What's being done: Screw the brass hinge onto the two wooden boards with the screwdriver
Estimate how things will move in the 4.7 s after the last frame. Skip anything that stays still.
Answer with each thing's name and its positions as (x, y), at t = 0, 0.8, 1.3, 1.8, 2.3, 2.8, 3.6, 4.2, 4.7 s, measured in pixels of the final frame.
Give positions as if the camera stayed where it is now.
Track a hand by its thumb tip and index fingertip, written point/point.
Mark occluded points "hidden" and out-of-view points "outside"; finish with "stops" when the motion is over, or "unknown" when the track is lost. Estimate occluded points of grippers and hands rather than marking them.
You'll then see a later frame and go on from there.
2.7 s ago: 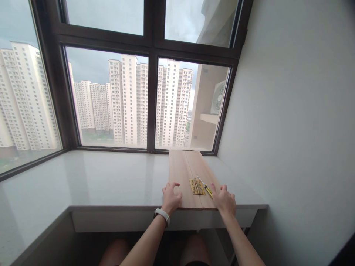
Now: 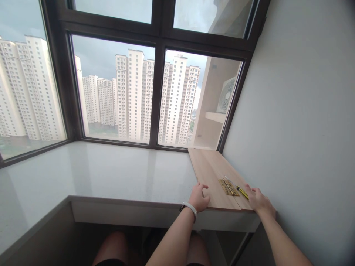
pair of light wooden boards: (215, 176) (214, 175) (214, 176) (212, 175) (199, 174) (178, 172) (173, 172) stops
brass hinge: (229, 187) (229, 187) (229, 187) (225, 187) (209, 186) (183, 183) (175, 182) stops
yellow and black screwdriver: (240, 190) (240, 191) (241, 191) (237, 191) (220, 189) (193, 185) (184, 185) (186, 185) (191, 178)
left hand: (209, 198)/(208, 189) (208, 197)/(208, 189) (210, 197)/(209, 189) (207, 196)/(206, 188) (188, 193)/(188, 186) (161, 188)/(162, 182) (152, 185)/(153, 181) (158, 185)/(158, 181) (168, 186)/(167, 180)
right hand: (247, 186)/(252, 190) (246, 186)/(251, 190) (246, 183)/(252, 185) (242, 183)/(247, 188) (227, 182)/(232, 189) (199, 180)/(205, 185) (188, 179)/(196, 183) (188, 189)/(193, 191) (195, 178)/(196, 181)

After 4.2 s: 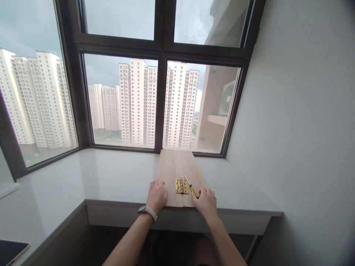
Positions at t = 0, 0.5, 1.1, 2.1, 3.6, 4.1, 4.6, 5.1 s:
yellow and black screwdriver: (192, 188) (196, 181) (184, 172) (179, 169) stops
left hand: (166, 189)/(165, 185) (175, 189)/(174, 184) (175, 189)/(173, 184) (174, 189)/(173, 184) (182, 163)/(187, 160) (181, 165)/(187, 162) (183, 165)/(187, 160) (183, 163)/(188, 158)
right hand: (194, 192)/(199, 193) (201, 181)/(201, 184) (185, 167)/(186, 168) (176, 163)/(180, 165) (182, 171)/(183, 167) (176, 193)/(181, 179) stops

